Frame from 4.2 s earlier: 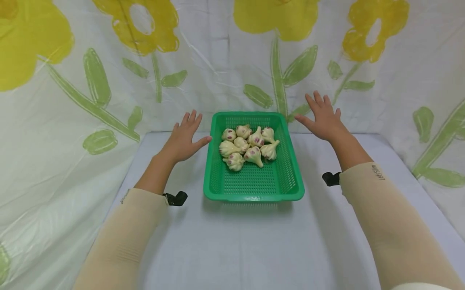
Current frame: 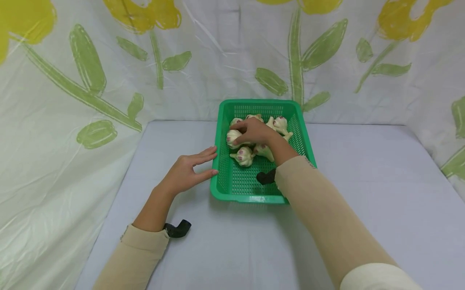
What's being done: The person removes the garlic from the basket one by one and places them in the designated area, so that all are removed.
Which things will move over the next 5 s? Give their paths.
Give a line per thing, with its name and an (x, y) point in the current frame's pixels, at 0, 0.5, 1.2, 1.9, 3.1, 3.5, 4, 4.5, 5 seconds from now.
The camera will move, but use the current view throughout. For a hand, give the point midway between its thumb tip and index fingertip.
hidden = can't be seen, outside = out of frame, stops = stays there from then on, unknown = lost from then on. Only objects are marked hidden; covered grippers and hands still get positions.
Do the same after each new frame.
white garlic bulb: (235, 139) (235, 133) (237, 122) (254, 116) (330, 121) (328, 131) (325, 135) stops
right hand: (229, 135) (229, 129) (234, 116) (251, 108) (328, 115) (327, 125) (326, 131) stops

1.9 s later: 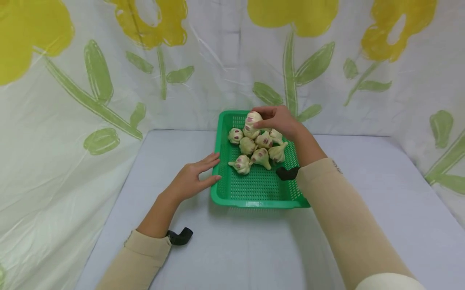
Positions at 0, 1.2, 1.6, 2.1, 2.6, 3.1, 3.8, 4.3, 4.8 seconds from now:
white garlic bulb: (253, 124) (322, 131) (321, 140) (318, 144) stops
right hand: (249, 117) (320, 125) (319, 135) (319, 140) (318, 140) (318, 140) (320, 140) (320, 140) (321, 134)

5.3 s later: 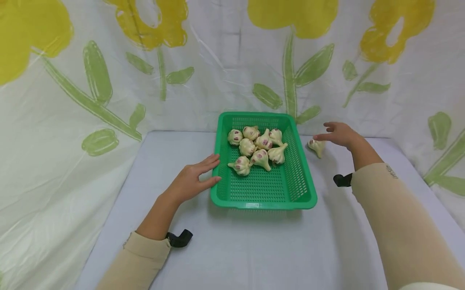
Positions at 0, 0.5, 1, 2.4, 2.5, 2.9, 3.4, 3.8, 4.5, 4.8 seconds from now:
right hand: (316, 131) (300, 128) (277, 131) (239, 148) (239, 149) (237, 153) (237, 158) (237, 161) (235, 166) (236, 169)

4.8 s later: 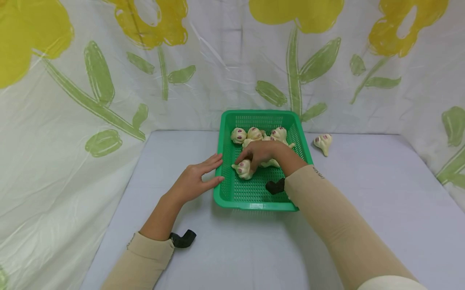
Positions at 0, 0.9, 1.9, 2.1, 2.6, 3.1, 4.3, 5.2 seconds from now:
white garlic bulb: (244, 169) (244, 171) (243, 168) (241, 165) (240, 159) (241, 154) (243, 137) (261, 121)
right hand: (239, 168) (239, 171) (236, 165) (234, 163) (233, 156) (234, 151) (239, 132) (257, 116)

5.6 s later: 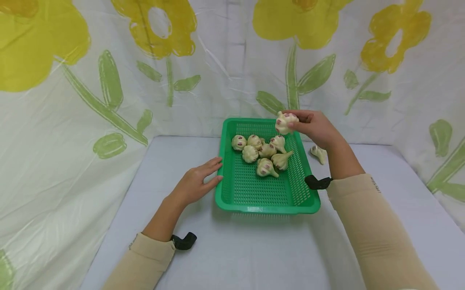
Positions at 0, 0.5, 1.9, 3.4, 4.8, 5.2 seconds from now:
white garlic bulb: (286, 123) (315, 121) hidden (337, 158) stops
right hand: (283, 118) (313, 117) unknown

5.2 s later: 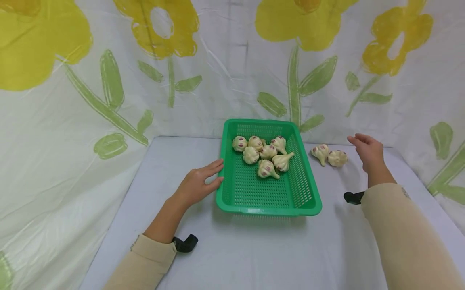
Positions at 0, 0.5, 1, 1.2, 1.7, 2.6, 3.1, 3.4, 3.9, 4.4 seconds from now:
right hand: (349, 134) (314, 131) (288, 140) (278, 138) (255, 140) (245, 146) (243, 150) (242, 155) stops

